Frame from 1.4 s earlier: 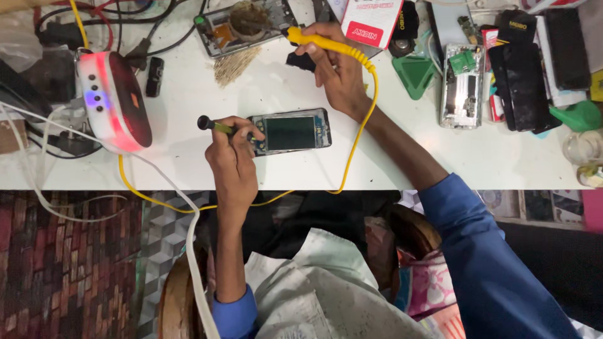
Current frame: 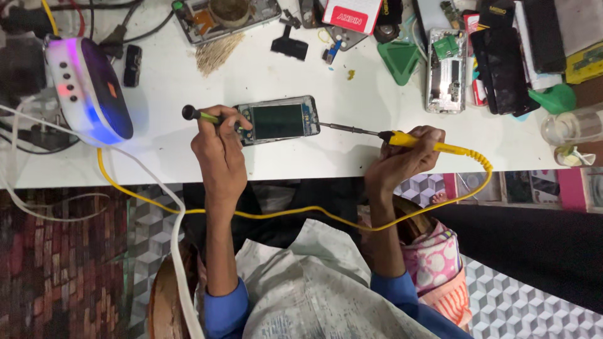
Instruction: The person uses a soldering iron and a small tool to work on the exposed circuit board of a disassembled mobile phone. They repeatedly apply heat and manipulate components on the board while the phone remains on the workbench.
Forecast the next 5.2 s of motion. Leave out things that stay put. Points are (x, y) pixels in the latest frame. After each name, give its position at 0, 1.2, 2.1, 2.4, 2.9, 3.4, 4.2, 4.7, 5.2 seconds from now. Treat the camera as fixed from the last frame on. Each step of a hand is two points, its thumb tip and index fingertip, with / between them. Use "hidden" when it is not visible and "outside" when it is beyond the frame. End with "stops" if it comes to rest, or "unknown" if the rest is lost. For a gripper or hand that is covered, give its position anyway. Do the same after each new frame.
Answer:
right hand: (441, 133)/(418, 138) (439, 137)/(414, 142) (439, 140)/(418, 144) (439, 138)/(417, 143) (442, 142)/(417, 141) (441, 141)/(417, 141) (430, 135)/(409, 136) stops

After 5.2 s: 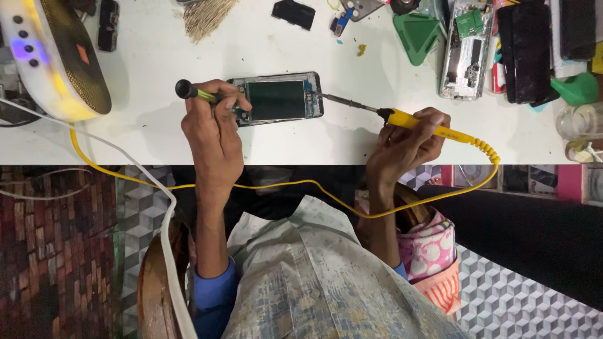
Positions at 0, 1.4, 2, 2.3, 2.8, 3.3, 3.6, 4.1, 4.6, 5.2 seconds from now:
yellow soldering iron: (400, 119) (398, 117) (393, 118) (402, 115) (396, 114) (394, 110) (397, 110) (406, 110) (408, 112) (412, 112)
green and black screwdriver: (205, 95) (205, 94) (209, 93) (213, 95) (214, 98) (213, 97) (232, 102) (226, 112) (240, 82) (240, 82)
phone circuit board with display: (275, 100) (275, 100) (275, 100) (275, 100) (275, 100) (275, 100) (275, 100) (275, 100) (276, 97) (285, 88)
left hand: (224, 95)/(229, 95) (226, 91)/(232, 92) (229, 90)/(233, 86) (230, 94)/(235, 91) (232, 94)/(238, 91) (228, 94)/(235, 93) (229, 94)/(242, 94) (212, 127)/(235, 111) (256, 119)/(252, 92) (278, 105)/(276, 70)
right hand: (439, 119)/(416, 121) (435, 121)/(412, 118) (434, 118)/(411, 122) (440, 119)/(417, 117) (434, 116)/(412, 117) (431, 110)/(410, 113) (434, 110)/(412, 111) (445, 117)/(421, 110) (447, 121)/(424, 113) (449, 120)/(425, 114)

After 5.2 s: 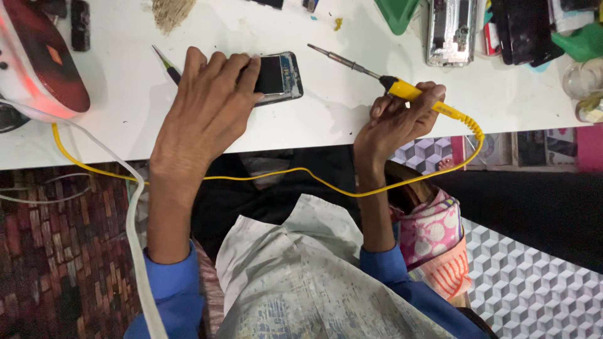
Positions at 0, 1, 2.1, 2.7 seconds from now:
yellow soldering iron: (402, 89) (405, 92) (537, 145) (564, 144)
phone circuit board with display: (262, 76) (258, 69) outside outside
left hand: (256, 95)/(250, 58) (257, 78)/(238, 71) (431, 27)/outside (463, 26)/(481, 15)
right hand: (442, 94)/(417, 91) (445, 98)/(419, 91) (555, 196)/(535, 149) (562, 196)/(584, 155)

